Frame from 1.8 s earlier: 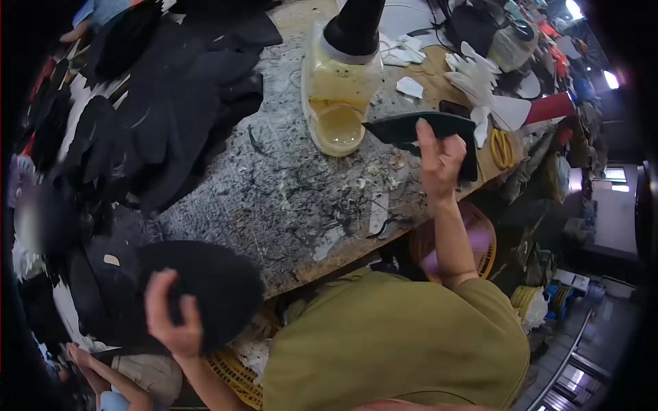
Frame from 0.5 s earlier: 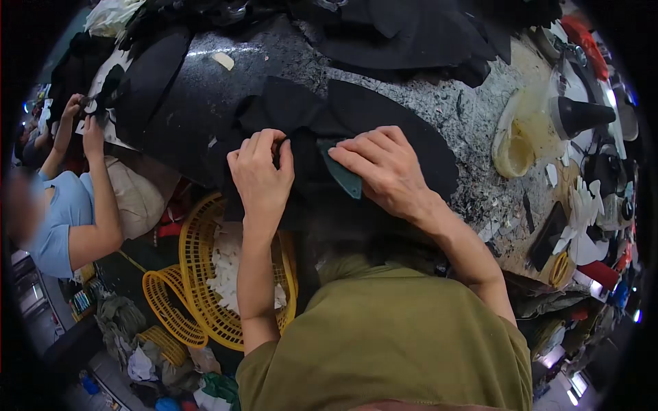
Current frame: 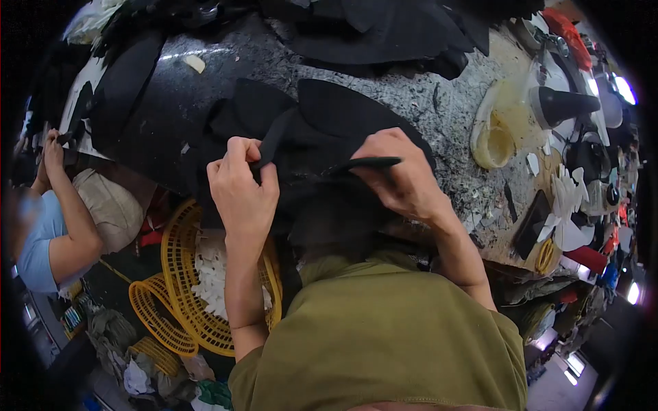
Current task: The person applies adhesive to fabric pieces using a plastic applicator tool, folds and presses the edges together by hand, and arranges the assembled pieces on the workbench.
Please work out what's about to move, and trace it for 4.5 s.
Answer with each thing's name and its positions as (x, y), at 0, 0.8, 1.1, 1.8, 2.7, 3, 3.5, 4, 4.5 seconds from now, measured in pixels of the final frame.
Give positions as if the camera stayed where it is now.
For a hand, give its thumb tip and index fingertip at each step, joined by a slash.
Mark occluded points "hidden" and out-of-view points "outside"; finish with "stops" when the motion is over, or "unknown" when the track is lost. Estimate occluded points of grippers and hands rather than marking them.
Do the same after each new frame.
dark green plastic applicator: (365, 164) (520, 181) (451, 155) (419, 211) (376, 224) (459, 157) (410, 157) (423, 159) (379, 234)
black fabric piece: (329, 154) (321, 171) (334, 170) (345, 173) (330, 165) (335, 182) (337, 171) (340, 168) (343, 157)
left hand: (263, 162)/(260, 155) (295, 122)/(293, 133) (302, 151)/(306, 161) (298, 154)/(301, 179) (268, 163)/(282, 173) (279, 172)/(288, 130) (348, 168)/(295, 95) (327, 179)/(277, 97) (226, 161)/(278, 94)
right hand: (360, 169)/(356, 161) (526, 180)/(520, 181) (453, 153)/(444, 157) (413, 222)/(402, 202) (381, 215)/(371, 205) (453, 161)/(453, 147) (399, 158)/(415, 140) (404, 161)/(421, 139) (381, 230)/(378, 215)

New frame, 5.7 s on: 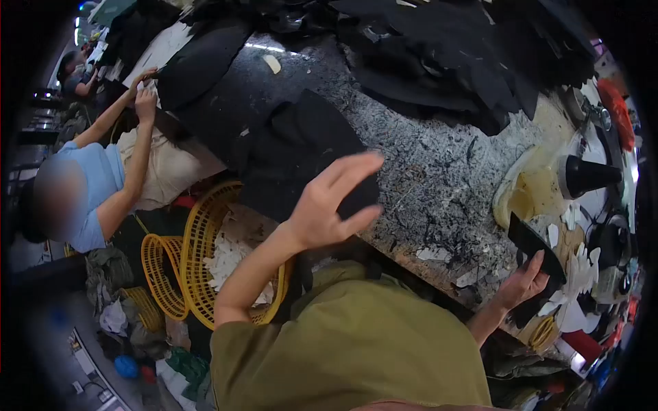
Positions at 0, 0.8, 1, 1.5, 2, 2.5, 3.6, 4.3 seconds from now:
dark green plastic applicator: (535, 247) (500, 232) (422, 212) (371, 208) (392, 183) (550, 235) (402, 260) (455, 179)
black fabric piece: (303, 154) (303, 154) (402, 183) (403, 173) (415, 196) (408, 205) (417, 193) (405, 203)
left hand: (376, 214)/(380, 163) (406, 218)/(402, 196) (353, 144)/(353, 135) (346, 139)/(345, 135) (352, 133)/(353, 127) (368, 132)/(373, 130) (383, 161)/(373, 174) (360, 158)/(374, 165)
right hand: (540, 256)/(540, 250) (499, 235)/(504, 226) (423, 214)/(422, 193) (382, 206)/(368, 188) (397, 194)/(399, 180) (547, 235)/(550, 233) (408, 245)/(404, 233) (447, 184)/(442, 190)

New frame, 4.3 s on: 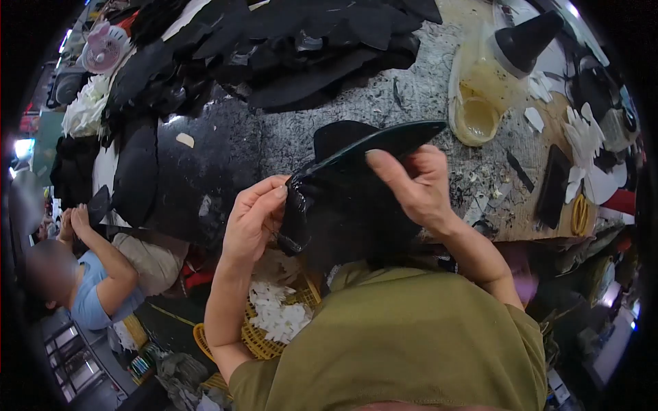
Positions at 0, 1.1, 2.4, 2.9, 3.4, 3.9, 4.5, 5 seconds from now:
dark green plastic applicator: (375, 147) (385, 194) (366, 184) (311, 221) (290, 190) (349, 205) (486, 166) (525, 137)
black fabric piece: (344, 200) (345, 195) (343, 185) (358, 179) (362, 177) (344, 174) (211, 39) (211, 39)
left hand: (282, 186)/(300, 182) (318, 207)/(261, 146) (227, 168)/(249, 140) (241, 195)/(260, 173) (240, 203)/(256, 181) (232, 199)/(248, 169) unknown
right hand: (368, 159)/(372, 165) (374, 191)/(371, 181) (363, 186)/(356, 175) (329, 210)/(308, 204) (313, 187)/(302, 181) (354, 209)/(352, 201) (490, 164)/(482, 167) (510, 134)/(516, 132)

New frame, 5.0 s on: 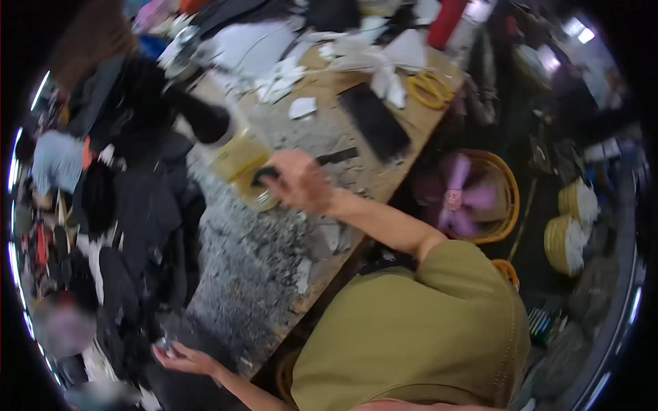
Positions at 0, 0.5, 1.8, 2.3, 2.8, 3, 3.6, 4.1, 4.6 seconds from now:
stack of black fabric pieces: (96, 195) (96, 195) (96, 195) (96, 195) (95, 201) (82, 207) (245, 341) (255, 318) (234, 329)
left hand: (169, 344)/(153, 345) (198, 338)/(185, 336) (195, 297)/(189, 288) (194, 297)/(190, 289) (194, 298)/(190, 292) (181, 305)/(180, 301) (260, 390)/(247, 371) (263, 372)/(250, 354) (261, 392)/(241, 376)
right hand: (266, 179)/(268, 172) (263, 176)/(265, 164) (99, 241)/(79, 218) (95, 232)/(80, 218) (86, 214)/(82, 210) (62, 206)/(53, 210) (251, 322)/(209, 332) (279, 326)/(257, 315) (254, 319)/(238, 309)

